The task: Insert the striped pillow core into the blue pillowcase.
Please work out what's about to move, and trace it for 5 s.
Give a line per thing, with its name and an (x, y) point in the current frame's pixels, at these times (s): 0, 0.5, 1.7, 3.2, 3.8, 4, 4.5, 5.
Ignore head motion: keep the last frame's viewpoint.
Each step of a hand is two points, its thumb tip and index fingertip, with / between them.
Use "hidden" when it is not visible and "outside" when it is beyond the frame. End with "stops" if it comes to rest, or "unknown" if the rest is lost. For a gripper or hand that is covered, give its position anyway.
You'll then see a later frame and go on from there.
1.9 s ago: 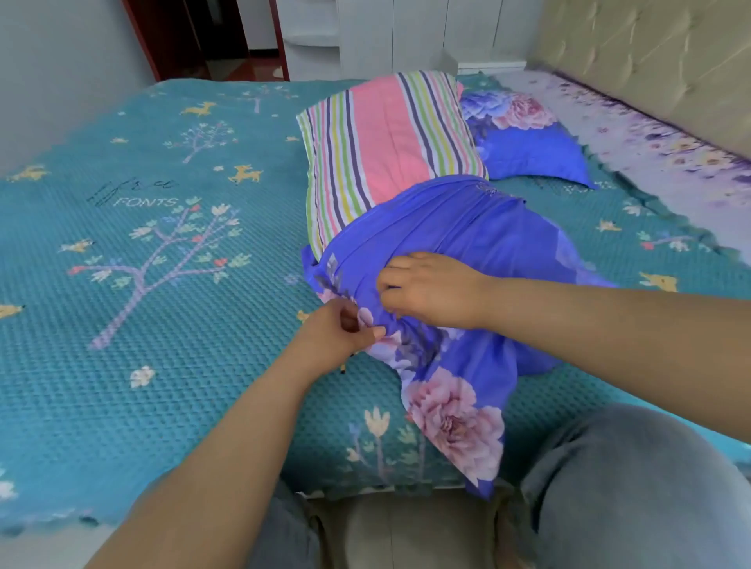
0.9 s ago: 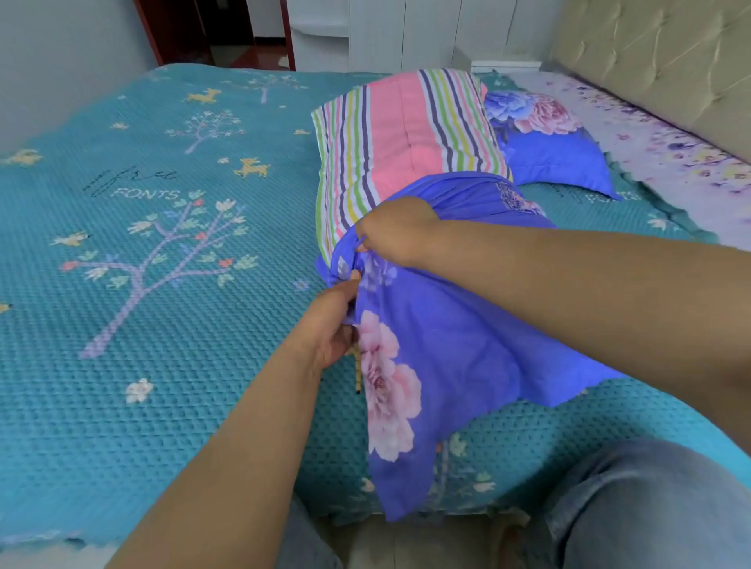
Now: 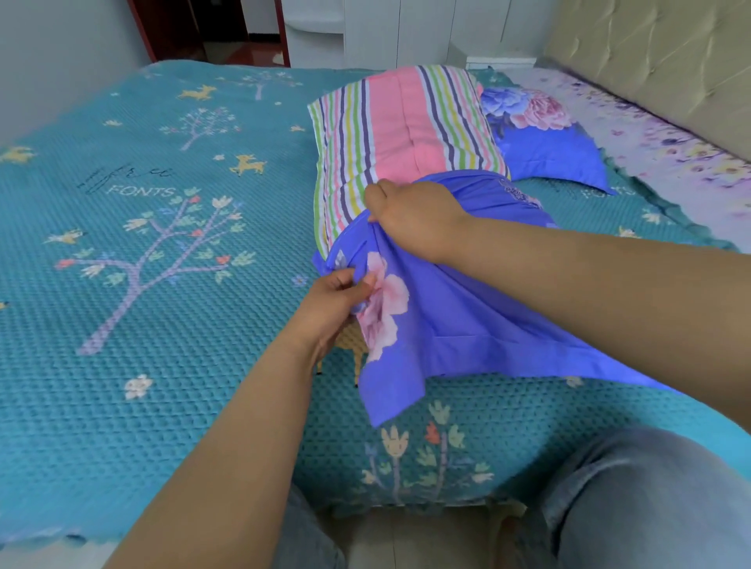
striped pillow core: (405, 135) (399, 139) (424, 141) (433, 152) (427, 146) (433, 142) (441, 143) (484, 149)
blue floral pillowcase: (458, 293) (456, 307) (515, 267) (499, 273) (497, 267) (512, 261) (522, 270) (574, 275)
left hand: (375, 279)/(375, 288) (359, 284)/(374, 269) (390, 284)/(402, 280) (381, 282)/(391, 295) (380, 277)/(413, 282) (395, 262)/(423, 262) (383, 257)/(395, 264) (399, 234)/(408, 262)
right hand: (396, 218)/(392, 211) (374, 266)/(382, 258) (407, 271)/(425, 251) (418, 322)/(429, 303) (405, 317)/(407, 298) (418, 298)/(423, 290) (462, 290)/(458, 290) (557, 294)/(536, 317)

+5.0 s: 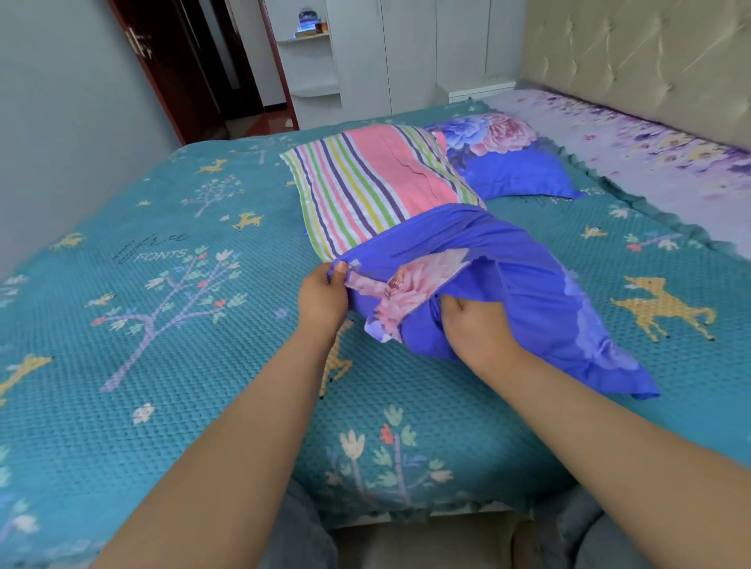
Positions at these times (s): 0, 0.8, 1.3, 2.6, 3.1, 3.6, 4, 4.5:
striped pillow core: (378, 185) (370, 198) (372, 200) (360, 212) (496, 144) (504, 296) (494, 306) (462, 305)
blue floral pillowcase: (475, 276) (444, 307) (444, 304) (433, 364) (304, 315) (272, 250) (268, 287) (249, 318)
left hand: (338, 262)/(347, 283) (285, 246)/(280, 246) (339, 227)/(325, 230) (339, 259)/(338, 294) (315, 152)/(330, 146) (325, 274)/(293, 269) (290, 302)/(286, 319) (324, 325)/(335, 342)
right hand: (448, 293)/(428, 315) (467, 373)/(451, 372) (446, 368)/(438, 375) (482, 249)/(470, 273) (330, 338)/(363, 316) (356, 283)/(362, 278) (363, 324)/(362, 317) (310, 312)/(305, 331)

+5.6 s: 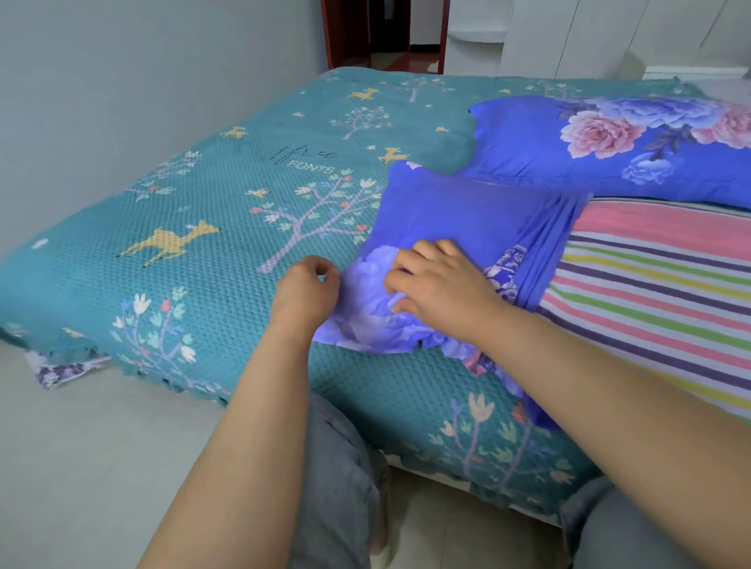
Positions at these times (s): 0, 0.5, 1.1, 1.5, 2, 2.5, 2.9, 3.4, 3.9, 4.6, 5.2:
striped pillow core: (651, 287) (637, 277) (643, 282) (650, 284) (638, 286) (646, 286) (661, 289) (740, 338) outside outside outside
blue floral pillowcase: (452, 235) (451, 234) (455, 248) (450, 247) (448, 246) (451, 245) (458, 247) (459, 277) (462, 255) (482, 259) (524, 277)
left hand: (333, 269)/(333, 271) (346, 254)/(343, 270) (356, 262)/(352, 270) (346, 245)/(346, 252) (385, 264)/(396, 271) (362, 280)/(340, 287) (359, 274)/(352, 289) (367, 287)/(359, 305) (367, 228)/(355, 241) (347, 209)/(339, 232) (361, 251)/(352, 268)
right hand: (403, 310)/(400, 291) (393, 298)/(417, 282) (410, 303)/(416, 291) (404, 312)/(403, 292) (401, 309)/(402, 292) (401, 304)/(424, 294) (419, 307)/(437, 293) (515, 346)/(568, 346) (562, 315)/(571, 347) (630, 280)/(650, 301) (740, 303)/outside

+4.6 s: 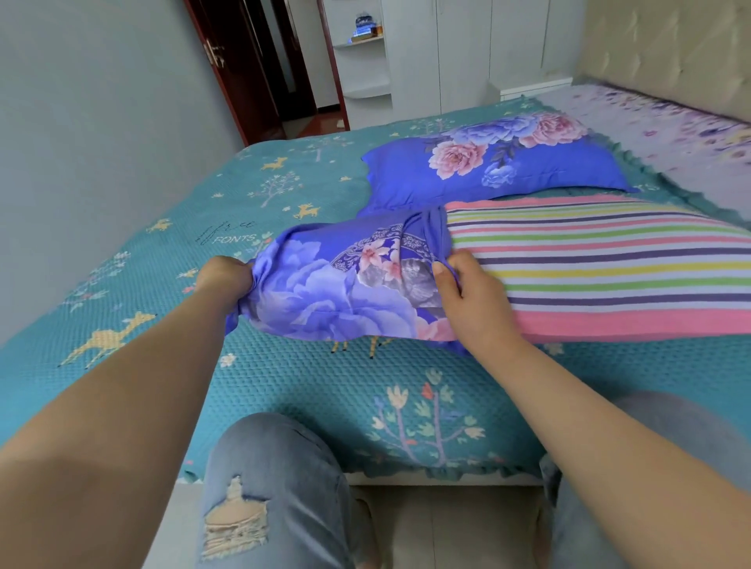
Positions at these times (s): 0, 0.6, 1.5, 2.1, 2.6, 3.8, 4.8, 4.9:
striped pillow core: (581, 264) (628, 253) (669, 264) (620, 271) (613, 273) (597, 222) (628, 263) (632, 263)
blue floral pillowcase: (350, 279) (386, 283) (400, 310) (406, 324) (403, 327) (403, 335) (398, 336) (396, 336)
left hand: (247, 269)/(245, 289) (267, 299)/(265, 314) (264, 290)/(260, 292) (359, 272)/(356, 287) (396, 259)/(390, 271) (309, 243)/(292, 241) (342, 214)/(338, 213) (324, 223)/(315, 224)
right hand: (432, 267)/(450, 277) (509, 262)/(530, 254) (520, 270)/(527, 235) (451, 253)/(481, 276) (480, 239)/(480, 250) (426, 227)/(455, 219) (484, 205)/(489, 223) (483, 206)/(487, 225)

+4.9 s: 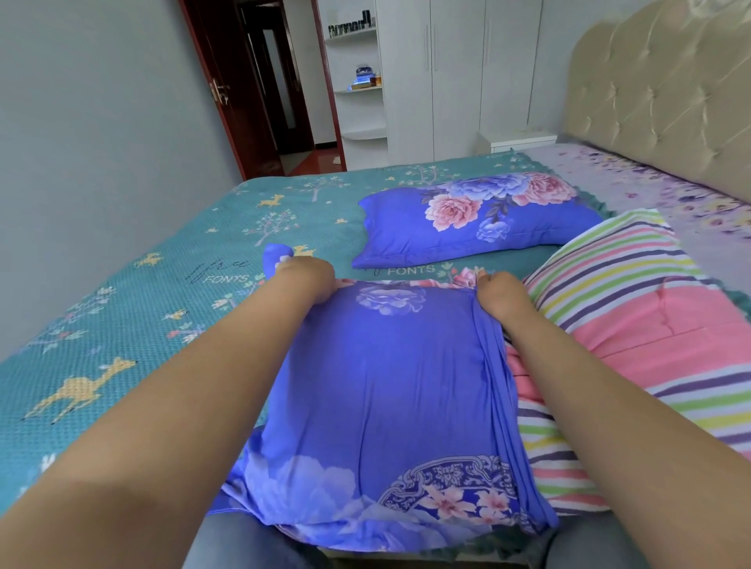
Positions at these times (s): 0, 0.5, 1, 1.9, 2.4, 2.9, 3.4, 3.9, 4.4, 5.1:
striped pillow core: (634, 346) (627, 337) (627, 332) (633, 325) (630, 248) (682, 234) (670, 311) (691, 253) (703, 261) (586, 297)
blue floral pillowcase: (393, 405) (390, 408) (394, 407) (383, 395) (379, 317) (378, 307) (395, 330) (393, 321) (389, 334) (381, 318)
left hand: (323, 283)/(314, 283) (311, 268)/(315, 261) (367, 286)/(361, 293) (297, 255)/(324, 262) (276, 223)/(291, 246) (243, 194)/(236, 226) (212, 233)/(238, 251) (211, 243)/(230, 258) (219, 242)/(234, 274) (333, 333)/(306, 316)
right hand: (483, 273)/(486, 290) (476, 270)/(481, 291) (471, 280)/(475, 298) (458, 259)/(472, 279) (458, 204)/(477, 218) (511, 151)/(536, 174) (531, 184)/(559, 192) (548, 155)/(551, 168) (569, 198)/(581, 198) (473, 291)/(496, 295)

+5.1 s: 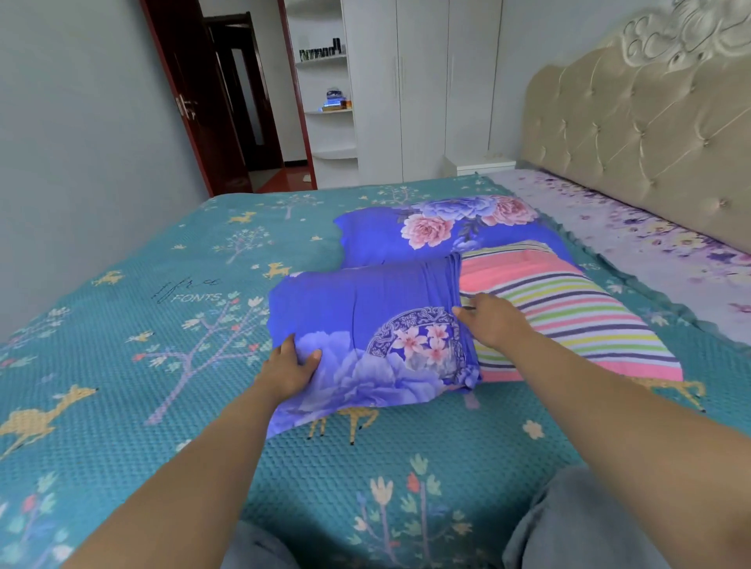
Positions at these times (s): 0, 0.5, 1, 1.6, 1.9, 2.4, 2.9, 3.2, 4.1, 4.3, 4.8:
striped pillow core: (557, 311) (551, 310) (568, 316) (549, 310) (525, 296) (517, 367) (562, 356) (566, 369) (576, 303) (572, 278) (679, 179)
blue floral pillowcase: (366, 334) (374, 334) (355, 324) (356, 368) (351, 377) (358, 382) (360, 380) (348, 370) (356, 333) (357, 318) (383, 290)
left hand: (318, 351)/(289, 334) (299, 319)/(289, 345) (246, 281)/(239, 309) (302, 308)/(287, 295) (345, 322)/(333, 302) (353, 344)/(342, 323) (351, 347)/(336, 322) (398, 418)/(379, 368) (334, 333)/(333, 329) (331, 302)/(333, 292) (316, 214)/(318, 201)
right hand: (454, 307)/(475, 310) (450, 285)/(458, 293) (477, 250)/(486, 254) (438, 283)/(454, 281) (414, 282)/(419, 284) (467, 277)/(473, 271) (448, 336)/(463, 308) (462, 370)/(489, 368) (494, 304)/(480, 311) (494, 270)/(491, 278) (537, 140)/(552, 162)

